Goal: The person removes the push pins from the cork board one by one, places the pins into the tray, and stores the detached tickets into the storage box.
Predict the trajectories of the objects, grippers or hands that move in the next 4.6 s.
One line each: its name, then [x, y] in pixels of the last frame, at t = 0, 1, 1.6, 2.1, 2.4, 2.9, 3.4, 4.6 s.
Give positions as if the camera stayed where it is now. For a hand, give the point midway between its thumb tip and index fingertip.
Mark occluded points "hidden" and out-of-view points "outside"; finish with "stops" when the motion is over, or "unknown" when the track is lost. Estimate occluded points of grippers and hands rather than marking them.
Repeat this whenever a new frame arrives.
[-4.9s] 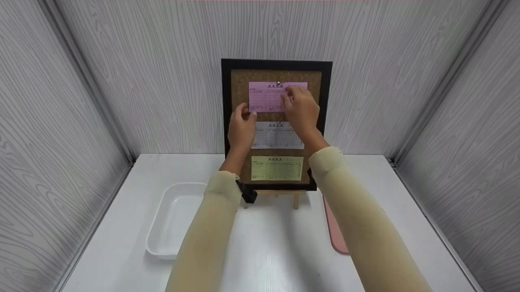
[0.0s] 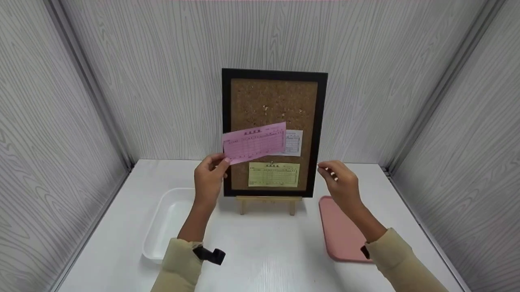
pink ticket: hidden [185, 190] [176, 204] [176, 219] [179, 223] [181, 220] [180, 224] [177, 228]
small metal push pin: hidden [346, 212] [342, 228] [340, 232] [339, 234] [339, 236] hidden hidden

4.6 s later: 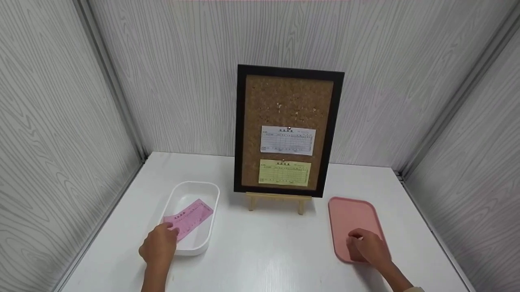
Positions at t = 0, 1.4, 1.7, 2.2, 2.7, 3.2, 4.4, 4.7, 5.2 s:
left hand: [171, 222] [248, 155] [252, 147] [257, 139] [259, 138] stops
right hand: [347, 232] [320, 174] [311, 161] [294, 141] [288, 132] [286, 127] stops

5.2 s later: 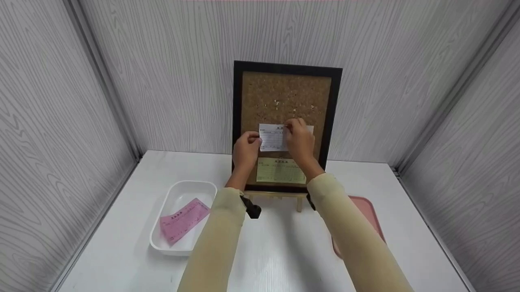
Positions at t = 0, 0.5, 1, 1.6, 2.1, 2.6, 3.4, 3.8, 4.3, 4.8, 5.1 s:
white ticket: [281, 138] [282, 138] [283, 141] [278, 152] [263, 167] [242, 177] [205, 190] [192, 199] [182, 208] [185, 216] [188, 216]
small metal push pin: [286, 126] [285, 127] [288, 133] [304, 162] [336, 194] [355, 213] [357, 242] hidden hidden hidden hidden
left hand: [256, 133] [257, 134] [255, 137] [247, 151] [230, 170] [210, 182] [174, 198] [161, 207] [153, 214] [158, 216] [160, 214]
right hand: [282, 122] [281, 124] [285, 130] [302, 160] [332, 191] [351, 211] [354, 240] [356, 240] [361, 233] [352, 228] [341, 220]

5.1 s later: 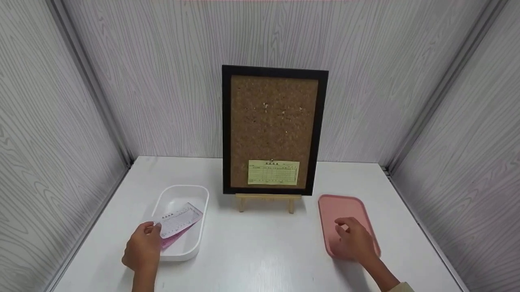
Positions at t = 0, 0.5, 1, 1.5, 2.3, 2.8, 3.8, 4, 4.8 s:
left hand: [151, 220] [173, 206] [213, 194] [233, 184] [243, 174] [246, 173] [248, 168] [248, 168] [243, 170]
right hand: [332, 220] [315, 204] [299, 188] [288, 175] [274, 164] [268, 159] [267, 158] [267, 159] [268, 167]

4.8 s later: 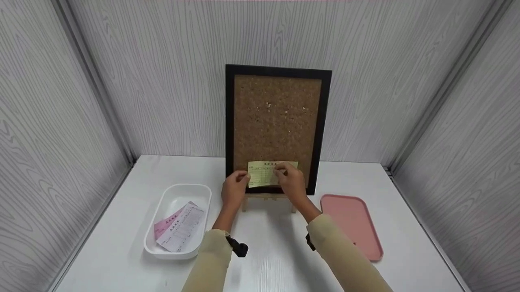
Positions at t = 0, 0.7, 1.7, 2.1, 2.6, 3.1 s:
yellow ticket: [271, 174] [266, 182] [226, 198] [199, 200] [180, 206] [174, 210]
small metal push pin: [275, 168] [291, 180] [335, 212] [339, 220] [339, 224] [340, 227]
left hand: [246, 169] [239, 180] [196, 200] [170, 204] [151, 210] [145, 213]
right hand: [270, 166] [287, 179] [330, 210] [336, 218] [335, 221] [336, 225]

